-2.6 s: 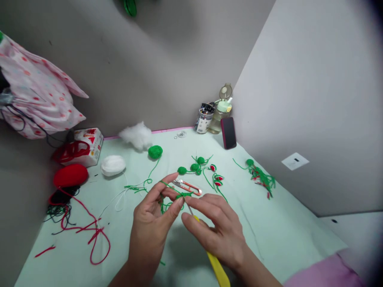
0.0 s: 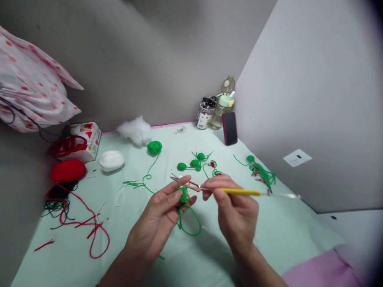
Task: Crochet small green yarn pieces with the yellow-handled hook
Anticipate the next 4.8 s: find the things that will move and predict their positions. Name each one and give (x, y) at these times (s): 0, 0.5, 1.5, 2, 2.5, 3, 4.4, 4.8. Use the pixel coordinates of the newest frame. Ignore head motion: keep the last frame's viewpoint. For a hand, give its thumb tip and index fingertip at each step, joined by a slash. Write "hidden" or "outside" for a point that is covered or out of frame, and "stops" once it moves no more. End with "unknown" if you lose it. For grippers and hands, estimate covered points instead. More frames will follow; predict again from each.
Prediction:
yellow-handled crochet hook: (239, 191) (230, 207) (225, 180) (238, 217) (231, 225) (231, 216) (236, 196) (226, 212)
small green crochet piece: (185, 195) (192, 197) (189, 197) (189, 196) (187, 189) (186, 188) (189, 195) (191, 198)
left hand: (187, 189)/(189, 179) (194, 194)/(185, 171) (186, 187)/(188, 179) (180, 195)/(186, 181) (185, 189)/(179, 172) (179, 190)/(176, 173) (186, 195)/(186, 178) (188, 193)/(186, 177)
right hand: (210, 189)/(201, 188) (199, 195)/(191, 192) (212, 183)/(203, 188) (207, 204)/(194, 203) (199, 203)/(187, 201) (200, 202)/(190, 201) (208, 196)/(198, 197) (194, 199)/(186, 196)

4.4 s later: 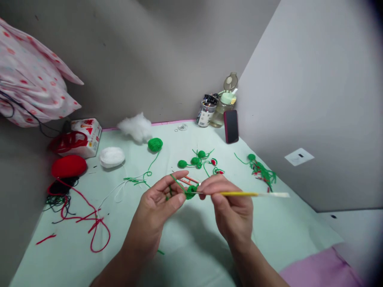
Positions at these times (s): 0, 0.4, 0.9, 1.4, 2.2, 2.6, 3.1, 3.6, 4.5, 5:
yellow-handled crochet hook: (238, 194) (228, 209) (233, 185) (234, 199) (235, 198) (238, 203) (233, 209) (231, 190) (225, 187) (213, 183)
left hand: (187, 192)/(187, 175) (190, 190)/(187, 174) (185, 189)/(188, 175) (191, 193)/(188, 171) (187, 188)/(182, 173) (186, 187)/(182, 175) (192, 188)/(185, 172) (191, 189)/(188, 172) (192, 189)/(189, 187) (190, 187)/(184, 192)
right hand: (209, 193)/(200, 193) (196, 196)/(188, 192) (219, 184)/(209, 186) (204, 194)/(198, 192) (205, 192)/(198, 190) (208, 193)/(200, 191) (203, 195)/(197, 192) (208, 188)/(201, 188) (203, 187)/(195, 188) (222, 122)/(234, 116)

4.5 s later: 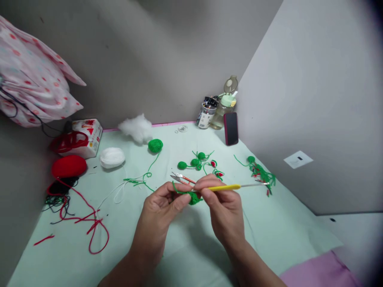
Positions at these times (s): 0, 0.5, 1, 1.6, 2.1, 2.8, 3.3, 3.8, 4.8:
yellow-handled crochet hook: (224, 188) (212, 184) (204, 184) (203, 184) (215, 196) (222, 191) (210, 226) (226, 186) (219, 191)
small green crochet piece: (194, 197) (190, 197) (187, 195) (178, 191) (183, 195) (190, 194) (189, 200) (188, 198) (191, 192)
left hand: (191, 191)/(188, 188) (190, 188)/(184, 193) (186, 186)/(182, 192) (177, 182)/(174, 185) (182, 185)/(180, 185) (188, 188)/(178, 167) (190, 191)/(183, 169) (188, 191)/(182, 170) (189, 187)/(183, 171)
right hand: (202, 188)/(195, 190) (222, 124)/(234, 118) (227, 120)/(232, 117) (223, 118)/(231, 113) (191, 199)/(183, 188) (199, 191)/(194, 188) (193, 200)/(186, 192) (206, 186)/(199, 186) (196, 188)/(190, 188)

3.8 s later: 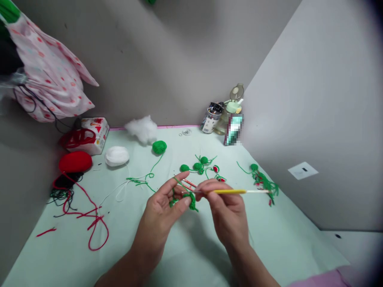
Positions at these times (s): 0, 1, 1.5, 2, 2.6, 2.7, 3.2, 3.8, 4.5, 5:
yellow-handled crochet hook: (230, 192) (222, 196) (229, 199) (232, 186) (237, 235) (237, 251) (228, 239) (240, 196) (234, 198) (232, 203)
small green crochet piece: (190, 201) (194, 195) (198, 200) (197, 199) (188, 195) (188, 195) (192, 200) (191, 198) (193, 200) (198, 201)
left hand: (191, 194)/(186, 173) (193, 190)/(187, 174) (196, 195)/(192, 175) (195, 192)/(192, 178) (188, 193)/(182, 178) (189, 193)/(181, 175) (195, 200)/(183, 177) (191, 190)/(188, 175) (192, 192)/(185, 176) (198, 198)/(186, 172)
right hand: (209, 191)/(203, 190) (199, 192)/(194, 191) (205, 194)/(200, 193) (220, 186)/(209, 190) (207, 213)/(194, 209) (204, 214)/(194, 209) (199, 209)/(190, 204) (220, 194)/(209, 195) (213, 195)/(205, 194) (211, 198)/(203, 196)

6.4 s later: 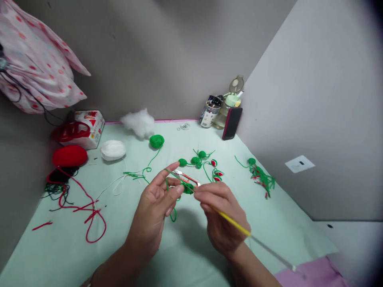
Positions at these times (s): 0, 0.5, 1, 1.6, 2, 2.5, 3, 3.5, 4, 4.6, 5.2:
yellow-handled crochet hook: (232, 222) (236, 204) (238, 208) (208, 227) (231, 189) (229, 185) (228, 185) (234, 181) (227, 237) (238, 188) (238, 193)
small green crochet piece: (188, 188) (188, 188) (187, 189) (190, 192) (190, 195) (189, 197) (195, 197) (192, 197) (190, 193) (189, 198) (184, 194)
left hand: (186, 181)/(179, 162) (185, 183)/(177, 163) (187, 183)/(189, 171) (191, 186)/(189, 171) (189, 185)/(184, 168) (188, 185)/(185, 170) (194, 187)/(192, 171) (192, 184)/(191, 172) (193, 187)/(187, 169) (193, 190)/(190, 171) (188, 183)/(188, 171)
right hand: (201, 201)/(190, 197) (206, 195)/(196, 195) (208, 197)/(198, 192) (193, 197)/(186, 191) (208, 188)/(199, 189) (210, 185)/(200, 187) (211, 183)/(204, 183) (221, 181)/(209, 185) (200, 207)/(189, 202) (216, 187)/(205, 189) (213, 187)/(204, 186)

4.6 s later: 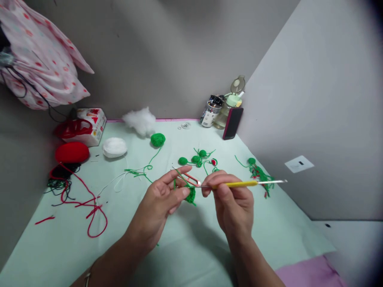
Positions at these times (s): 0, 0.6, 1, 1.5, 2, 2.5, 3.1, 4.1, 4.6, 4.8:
yellow-handled crochet hook: (238, 184) (238, 189) (221, 214) (226, 185) (221, 176) (224, 180) (226, 176) (205, 226) (230, 179) (227, 185)
small green crochet piece: (190, 195) (186, 190) (191, 196) (191, 193) (193, 189) (190, 184) (188, 190) (189, 190) (184, 191) (188, 193)
left hand: (194, 186)/(192, 168) (189, 180)/(189, 169) (196, 185)/(190, 168) (194, 184)/(193, 170) (200, 195)/(187, 162) (192, 184)/(189, 168) (189, 183)/(186, 167) (193, 185)/(186, 165) (188, 182)/(185, 165) (192, 185)/(187, 162)
right hand: (217, 183)/(207, 185) (214, 184)/(206, 182) (199, 191)/(191, 187) (209, 181)/(203, 181) (208, 174)/(203, 174) (206, 178)/(201, 176) (215, 175)/(205, 179) (192, 200)/(181, 196) (218, 178)/(209, 180) (209, 182)/(201, 182)

